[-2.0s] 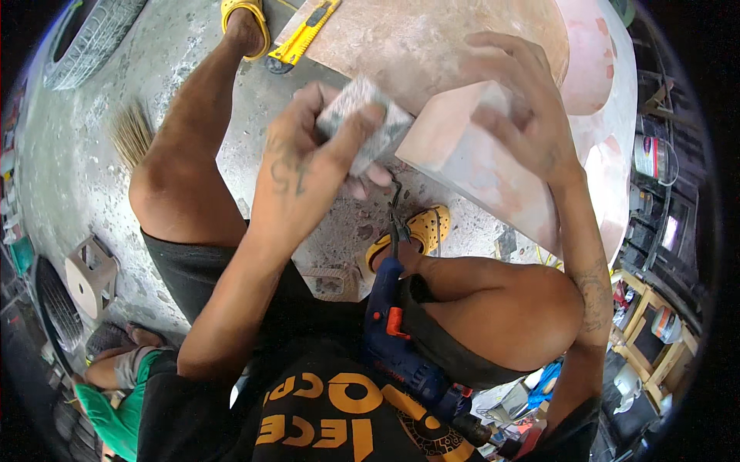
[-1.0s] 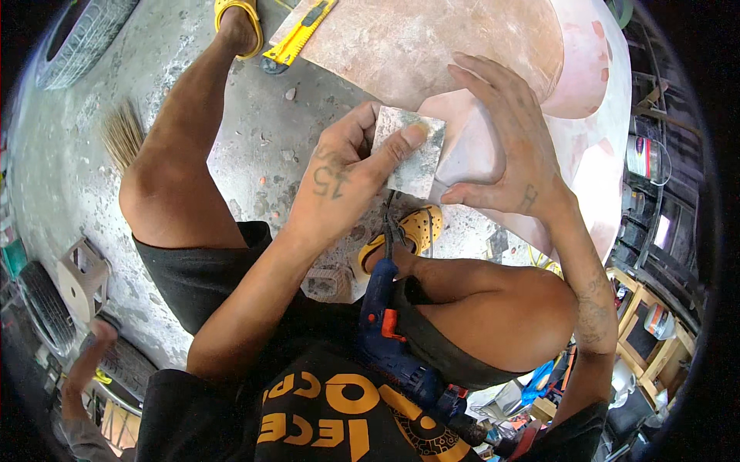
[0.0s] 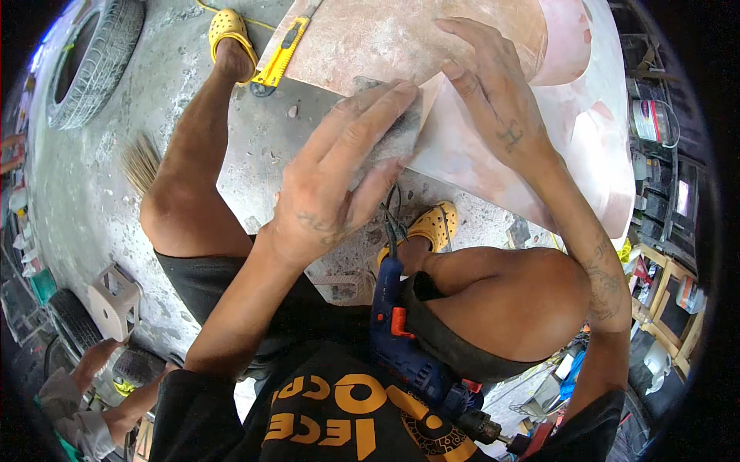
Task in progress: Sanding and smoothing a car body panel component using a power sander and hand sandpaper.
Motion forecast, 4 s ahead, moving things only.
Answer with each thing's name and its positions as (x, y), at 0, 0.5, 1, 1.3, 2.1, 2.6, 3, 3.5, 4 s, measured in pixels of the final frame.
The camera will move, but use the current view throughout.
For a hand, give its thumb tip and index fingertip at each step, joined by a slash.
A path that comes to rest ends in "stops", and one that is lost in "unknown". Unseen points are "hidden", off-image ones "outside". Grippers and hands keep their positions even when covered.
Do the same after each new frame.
folded grey sandpaper: (388, 121) (391, 134) (386, 129) (354, 122) (363, 141) (396, 134) (351, 137) (349, 119) (395, 148)
left hand: (390, 152)/(404, 110) (404, 174)/(431, 132) (391, 164)/(420, 125) (372, 161)/(399, 120) (379, 170)/(387, 133) (410, 173)/(417, 131) (373, 157)/(380, 122) (368, 130)/(377, 110) (413, 202)/(436, 156)

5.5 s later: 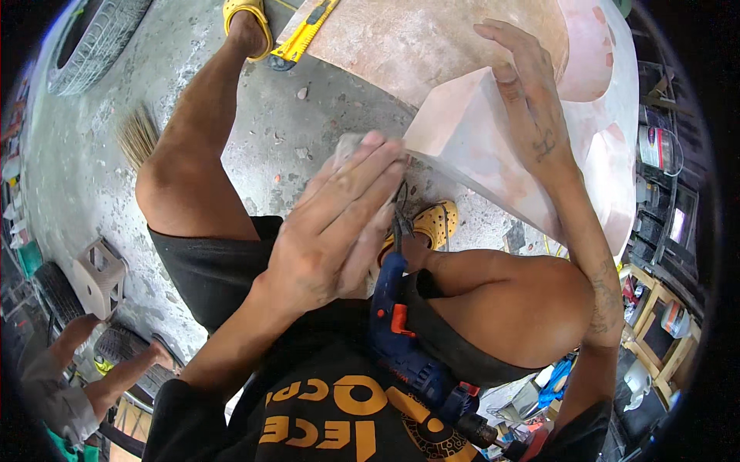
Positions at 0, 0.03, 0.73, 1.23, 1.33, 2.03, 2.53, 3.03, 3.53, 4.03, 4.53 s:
folded grey sandpaper: (356, 152) (367, 145) (369, 147) (361, 141) (360, 137) (429, 134) (383, 122) (359, 111) (344, 117) (358, 125) (518, 193)
left hand: (370, 210)/(393, 169) (382, 203)/(407, 162) (394, 199)/(410, 159) (335, 133)/(361, 124) (348, 138)/(365, 124) (437, 190)/(450, 128) (400, 159)/(416, 104) (369, 134)/(380, 101) (346, 145)/(358, 119) (341, 145)/(365, 103) (486, 232)/(498, 187)
right hand: (495, 63)/(480, 27) (493, 63)/(478, 27) (481, 67)/(480, 31) (452, 185)/(433, 153) (453, 185)/(431, 153) (456, 163)/(438, 62) (452, 168)/(442, 62) (452, 186)/(443, 88) (485, 226)/(448, 200) (622, 233)/(638, 207) (566, 255)/(587, 231)

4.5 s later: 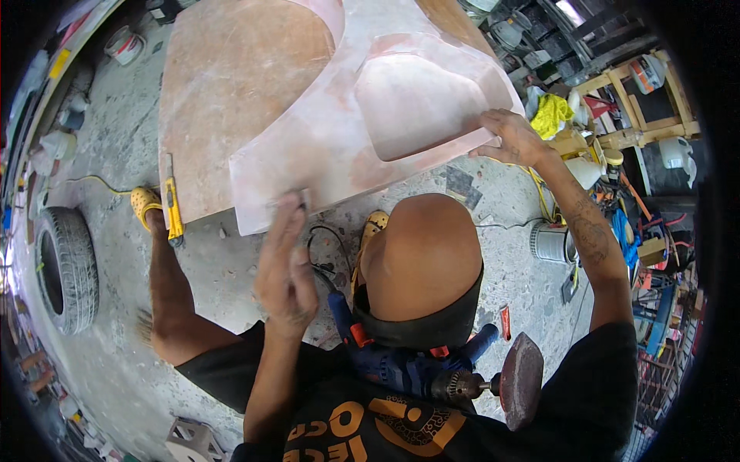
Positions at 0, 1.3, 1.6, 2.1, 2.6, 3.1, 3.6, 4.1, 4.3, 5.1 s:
folded grey sandpaper: (296, 203) (178, 166) (203, 160) (237, 171) (234, 170) (235, 169) (223, 170) (216, 167) (180, 165) (212, 171)
white and pink car body panel: (347, 110) (285, 104) stops
left hand: (286, 250)/(285, 213) (196, 179)/(192, 152) (215, 193)/(212, 158) (237, 203)/(233, 164) (227, 199)/(223, 162) (232, 196)/(231, 160) (236, 199)/(228, 161) (231, 193)/(224, 157) (218, 187)/(212, 152) (229, 198)/(223, 164)
right hand: (473, 159)/(474, 121) (255, 110)/(229, 82) (244, 111)/(225, 91) stops

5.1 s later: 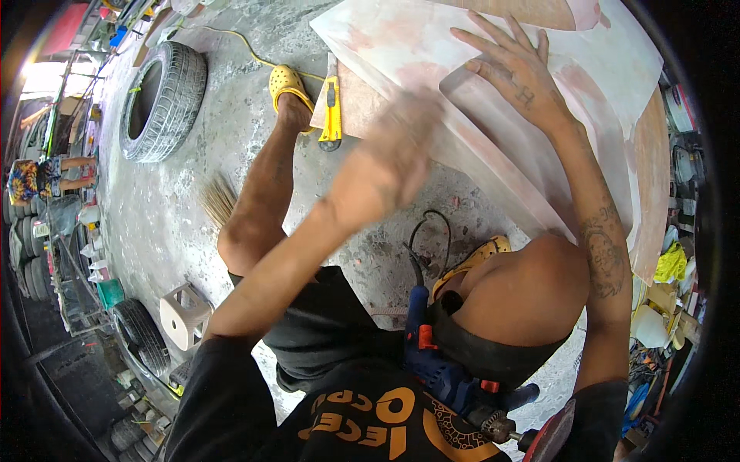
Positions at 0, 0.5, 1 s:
folded grey sandpaper: (416, 109) (398, 92) (436, 119)
left hand: (417, 147)/(435, 111) (407, 130)/(425, 92) (432, 145)/(450, 111)

